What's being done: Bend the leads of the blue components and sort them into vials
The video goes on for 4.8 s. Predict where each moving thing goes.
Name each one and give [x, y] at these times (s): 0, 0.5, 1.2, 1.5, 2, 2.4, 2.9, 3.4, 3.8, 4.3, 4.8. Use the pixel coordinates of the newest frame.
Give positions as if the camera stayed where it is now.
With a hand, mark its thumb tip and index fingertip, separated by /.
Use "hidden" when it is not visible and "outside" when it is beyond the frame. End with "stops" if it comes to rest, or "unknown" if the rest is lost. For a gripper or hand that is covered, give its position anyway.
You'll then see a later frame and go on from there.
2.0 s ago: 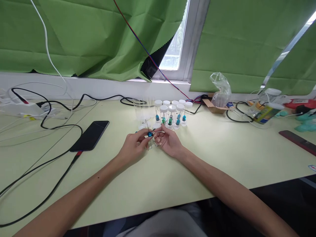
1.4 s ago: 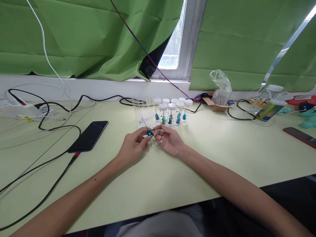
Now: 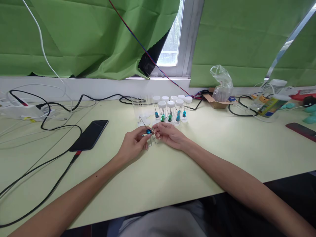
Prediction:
right hand: [158, 125]/[154, 128] [159, 123]/[153, 128] [160, 119]/[158, 133] [161, 119]/[160, 134] [160, 120]/[163, 134] [160, 120]/[162, 134] [158, 121]/[158, 133] [155, 125]/[157, 134] [159, 120]/[162, 130] [156, 130]/[166, 136] [156, 134]/[164, 137]

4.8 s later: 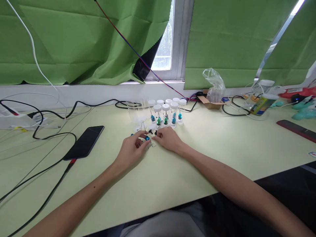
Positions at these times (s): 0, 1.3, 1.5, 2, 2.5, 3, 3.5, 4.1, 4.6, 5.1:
blue component with wire leads: [147, 138] [139, 142] stops
left hand: [151, 140]/[149, 136] [140, 135]/[141, 135] [134, 131]/[137, 128] [135, 137]/[138, 134] [135, 139]/[138, 134] [148, 139]/[147, 130] [145, 136]/[146, 140] [144, 136]/[144, 140] stops
right hand: [153, 138]/[161, 141] [152, 133]/[154, 137] [152, 132]/[154, 137] [153, 131]/[153, 136] [153, 132]/[153, 136] [150, 136]/[151, 142] [150, 140]/[147, 140] [154, 137]/[145, 129] [155, 136]/[147, 131] [153, 137]/[149, 137]

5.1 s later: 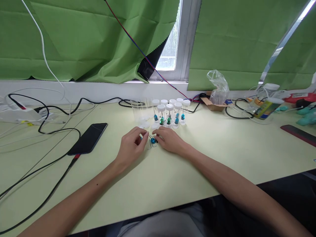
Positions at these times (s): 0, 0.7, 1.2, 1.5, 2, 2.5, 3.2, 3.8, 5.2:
blue component with wire leads: [154, 140] [152, 141] [150, 142] [150, 142] [150, 143] [148, 142] [146, 132] [148, 131] [149, 133]
small black plastic piece: hidden hidden [154, 141] [154, 141] [154, 143] [154, 141] [153, 132] [153, 132] [153, 129]
left hand: [148, 134]/[147, 138] [149, 136]/[147, 139] [148, 134]/[147, 137] [147, 133]/[145, 137] [145, 133]/[143, 141] [146, 135]/[145, 139] [138, 127]/[138, 132] [138, 127]/[137, 132] [145, 128]/[145, 132]
right hand: [156, 136]/[152, 136] [156, 137]/[155, 141] [155, 142]/[154, 142] [156, 144]/[154, 141] [156, 145]/[154, 143] [155, 144]/[157, 143] [154, 135]/[156, 134] [153, 134]/[155, 134] [154, 131]/[157, 129]

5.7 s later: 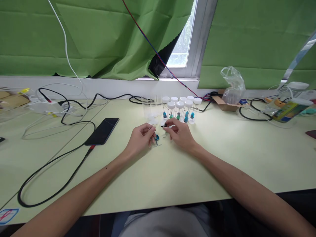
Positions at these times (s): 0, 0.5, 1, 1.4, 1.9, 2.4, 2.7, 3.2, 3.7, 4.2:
blue component with wire leads: [157, 137] [154, 135] [155, 126] stops
left hand: [159, 127]/[156, 133] [155, 127]/[158, 132] [148, 119]/[151, 121] [151, 121]/[153, 125] [149, 122]/[151, 126] [146, 122]/[147, 128] [146, 122]/[146, 127] [146, 122]/[145, 128] stops
right hand: [164, 127]/[166, 127] [163, 129]/[166, 128] [159, 135]/[165, 133] [159, 134]/[166, 133] [160, 133]/[166, 132] [160, 132]/[166, 131] [160, 133]/[164, 133] [160, 133]/[165, 132] [160, 130]/[163, 132] [161, 126]/[160, 136]

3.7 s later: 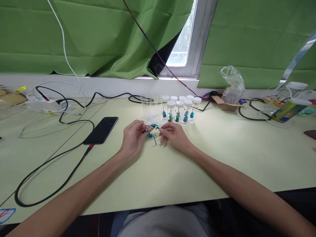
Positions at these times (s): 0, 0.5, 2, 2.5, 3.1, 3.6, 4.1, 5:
left hand: [145, 122]/[144, 128] [146, 123]/[145, 129] [147, 123]/[148, 129] [148, 123]/[148, 130] [149, 124]/[150, 131] [149, 125]/[151, 130] [154, 126]/[155, 129] [153, 122]/[154, 130]

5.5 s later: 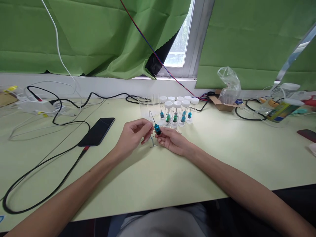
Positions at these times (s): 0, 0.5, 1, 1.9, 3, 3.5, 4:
blue component with wire leads: [157, 128] [155, 122] [163, 115] [161, 122] [161, 127] [161, 128] [165, 132]
small black plastic piece: [159, 132] [153, 128] [160, 121] [159, 128] [158, 132] [157, 133] [162, 137]
left hand: [154, 124]/[154, 132] [160, 112]/[154, 122] [166, 101]/[157, 108] [159, 109]/[152, 114] [160, 113]/[147, 121] [160, 115]/[150, 124] [162, 117]/[152, 127]
right hand: [159, 127]/[157, 131] [159, 127]/[155, 130] [164, 122]/[162, 121] [161, 125]/[158, 126] [159, 132]/[156, 127] [159, 129]/[154, 129] [157, 134]/[158, 132]

